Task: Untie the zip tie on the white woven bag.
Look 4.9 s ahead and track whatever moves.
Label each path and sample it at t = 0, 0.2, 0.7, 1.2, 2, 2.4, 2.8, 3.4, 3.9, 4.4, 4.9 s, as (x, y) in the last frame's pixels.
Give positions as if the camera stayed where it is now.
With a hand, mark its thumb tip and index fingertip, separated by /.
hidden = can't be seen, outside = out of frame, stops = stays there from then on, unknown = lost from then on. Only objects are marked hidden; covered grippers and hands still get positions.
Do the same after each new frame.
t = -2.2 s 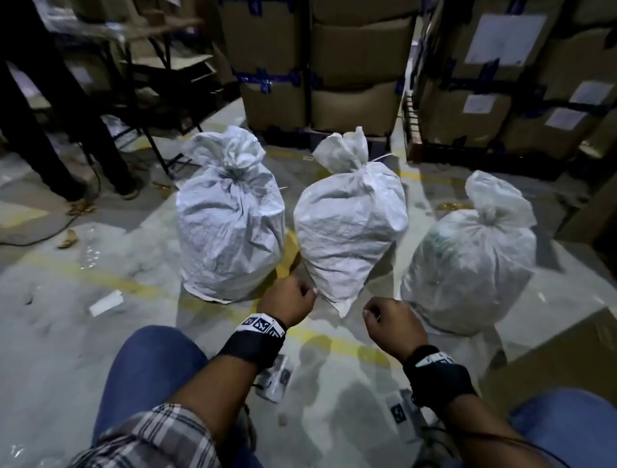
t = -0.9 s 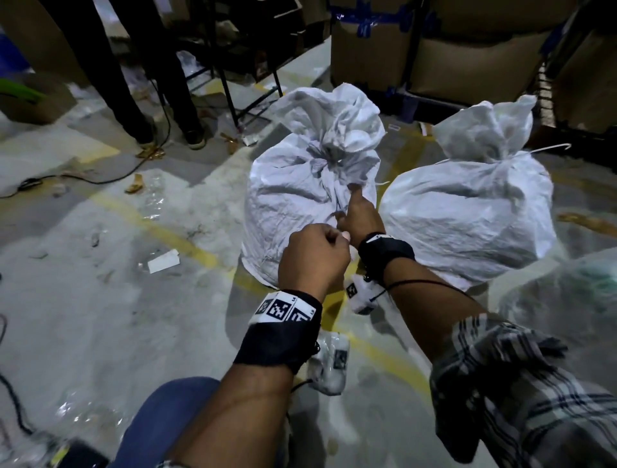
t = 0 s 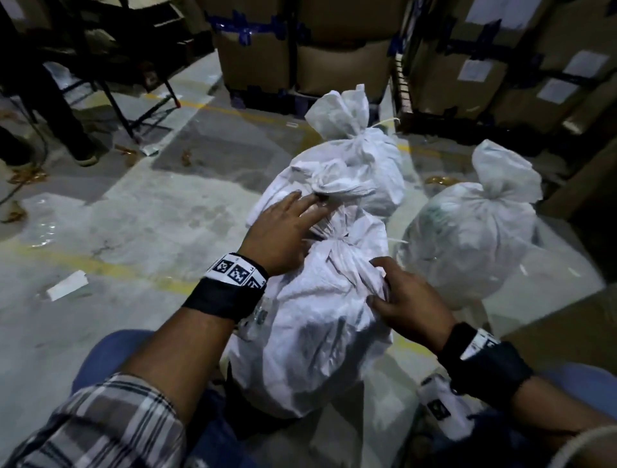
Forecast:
white woven bag: (308, 304) (329, 308) (347, 304) (350, 315) (364, 320) (359, 324) (360, 327) (363, 313) (369, 317) (378, 317) (380, 317)
white zip tie: (393, 240) (393, 240) (393, 240) (410, 251) (404, 284) (392, 287) (395, 287) (399, 283) (387, 288) (402, 290) (411, 293)
left hand: (305, 245)/(331, 203) (318, 256)/(345, 213) (340, 273)/(356, 224) (344, 262)/(347, 247) (386, 254)/(403, 248) (361, 258)/(370, 255) (377, 256)/(384, 246) (365, 273)/(377, 276) (363, 288)/(384, 291) (385, 292)/(394, 287) (388, 306)/(395, 288)
right hand: (370, 300)/(369, 268) (380, 294)/(382, 273) (363, 249)/(372, 222) (376, 259)/(380, 259) (390, 284)/(386, 281) (382, 287)/(379, 285) (383, 284)/(386, 291) (391, 281)/(397, 291) (379, 290)/(382, 293) (403, 286)/(404, 294) (408, 295)/(410, 301)

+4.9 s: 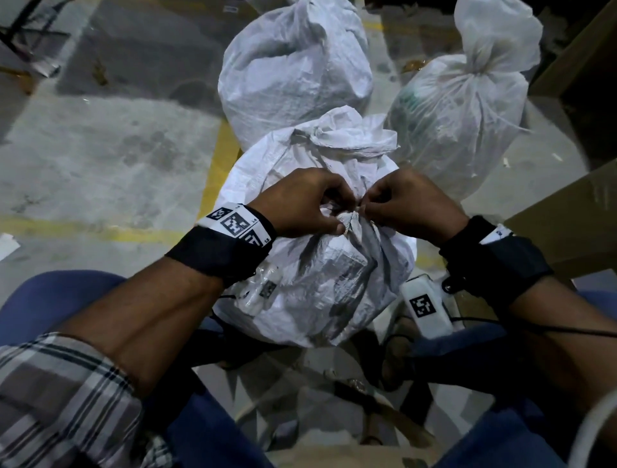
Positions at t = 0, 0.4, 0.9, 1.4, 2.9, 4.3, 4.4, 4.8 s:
white zip tie: (356, 208) (344, 209) (341, 210) (340, 211) (349, 207) (343, 209) stops
left hand: (342, 227)/(350, 203) (333, 219)/(339, 202) (337, 210)/(333, 205) (337, 212)/(334, 206) (336, 206)/(334, 202) (336, 207)/(346, 198) (331, 208)/(346, 200) (331, 210)/(343, 209)
right hand: (368, 209)/(371, 216) (352, 211)/(351, 213) (345, 210)/(342, 213) (346, 211)/(344, 215) (356, 190)/(345, 201) (335, 210)/(341, 217) (329, 209)/(345, 224) (345, 210)/(342, 216)

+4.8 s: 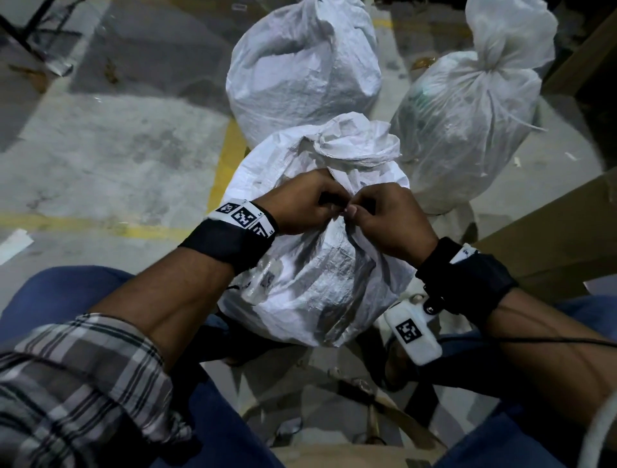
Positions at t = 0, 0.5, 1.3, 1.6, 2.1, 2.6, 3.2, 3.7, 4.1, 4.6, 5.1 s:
white woven bag: (318, 243) (317, 247) (316, 247) (316, 247) (312, 243) (305, 238) (308, 244) stops
white zip tie: (346, 210) (346, 213) (344, 220) (345, 219) (336, 212) (329, 205) (327, 217) (353, 216) (350, 209) (340, 205) (327, 211)
left hand: (336, 208)/(349, 208) (336, 209)/(342, 209) (337, 216)/(341, 213) (338, 215)/(341, 211) (329, 210)/(335, 206) (318, 205)/(327, 200) (326, 215)/(328, 211) (333, 210)/(334, 210) (326, 212)/(330, 211) (327, 208)/(331, 211) (334, 209)/(331, 212)
right hand: (351, 209)/(348, 215) (357, 208)/(356, 211) (352, 214)/(351, 216) (353, 214)/(352, 214) (344, 206)/(344, 210) (342, 209)/(335, 200) (330, 223)/(334, 210) (333, 213)/(344, 212) (331, 215)/(340, 211) (335, 213)/(340, 207) (340, 207)/(349, 204)

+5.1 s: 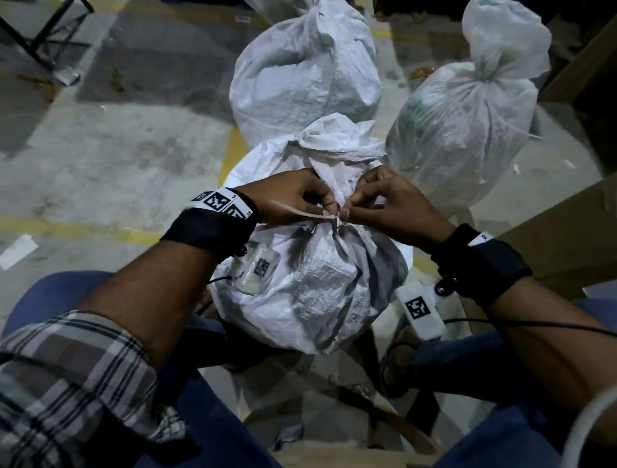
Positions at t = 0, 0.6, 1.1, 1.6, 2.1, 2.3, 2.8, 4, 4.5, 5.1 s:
white zip tie: (328, 217) (332, 217) (335, 216) (336, 214) (337, 214) (334, 216) (333, 214) (331, 206) (339, 194) (381, 145)
left hand: (334, 215)/(331, 218) (328, 212)/(331, 215) (329, 211)/(329, 215) (330, 212)/(330, 215) (330, 211)/(330, 215) (331, 212)/(331, 215) (331, 211)/(329, 214) (330, 201)/(326, 206) (353, 163)/(352, 173) (339, 193)/(344, 184)
right hand: (341, 214)/(349, 211) (350, 210)/(358, 209) (353, 208)/(362, 207) (355, 210)/(363, 206) (358, 204)/(367, 202) (344, 209)/(352, 205) (346, 208)/(353, 204) (339, 227)/(336, 205) (334, 209)/(340, 196) (393, 133)/(399, 139)

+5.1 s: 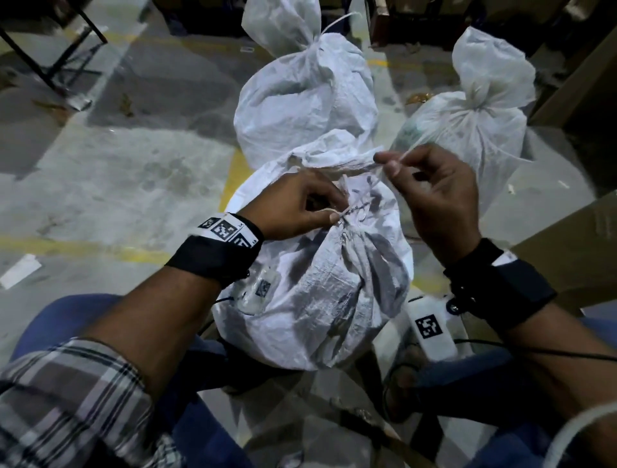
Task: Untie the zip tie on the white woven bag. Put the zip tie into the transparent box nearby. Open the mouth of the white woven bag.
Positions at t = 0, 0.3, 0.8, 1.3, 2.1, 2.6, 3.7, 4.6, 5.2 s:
white woven bag: (314, 261) (314, 261) (314, 261) (314, 261) (314, 261) (314, 261) (319, 272) (331, 224) (358, 261)
white zip tie: (378, 174) (404, 165) (422, 167) (454, 185) outside outside hidden hidden hidden
left hand: (339, 217)/(344, 209) (358, 210)/(352, 209) (404, 183)/(405, 195) (436, 185)/(433, 196) outside outside (330, 184)/(304, 190) (265, 142)/(239, 146) (326, 204)/(361, 188)
right hand: (389, 163)/(395, 168) (405, 156)/(413, 136) (428, 157)/(451, 151) (470, 191)/(482, 194) outside outside (361, 229)/(370, 214) (415, 155)/(429, 126) (399, 205)/(407, 171)

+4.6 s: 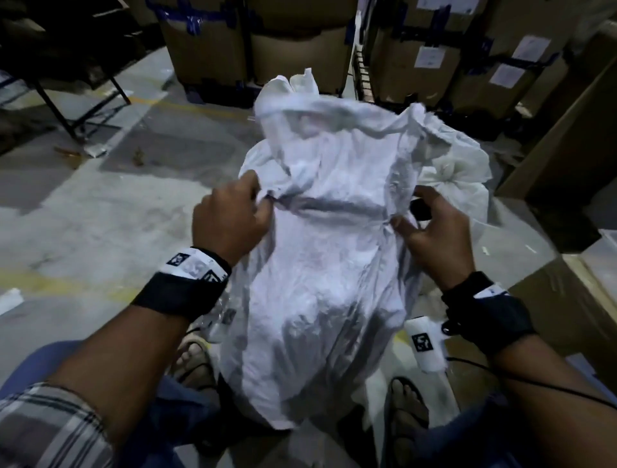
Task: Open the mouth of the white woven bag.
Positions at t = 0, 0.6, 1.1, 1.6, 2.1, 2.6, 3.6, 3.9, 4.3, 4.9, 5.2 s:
white woven bag: (323, 270) (348, 307) (346, 305) (368, 311) (365, 299) (369, 296) (374, 286) (380, 284) (389, 281) (396, 242) (392, 272)
left hand: (272, 198)/(251, 200) (320, 251)/(350, 240) (327, 228)/(308, 233) (353, 233)/(340, 234) (340, 191)/(351, 171) (354, 188)/(348, 184) (369, 207)/(369, 184) (367, 192)/(376, 179) (395, 205)/(403, 187) (407, 142)/(391, 150) (381, 176)/(362, 171)
right hand: (393, 216)/(404, 194) (382, 256)/(389, 228) (405, 235)/(413, 220) (402, 218)/(398, 196) (404, 201)/(383, 191) (397, 205)/(398, 189) (463, 199)/(455, 199) (465, 214)/(449, 209) (441, 213)/(437, 201) (460, 190)/(450, 180) (457, 215)/(456, 187)

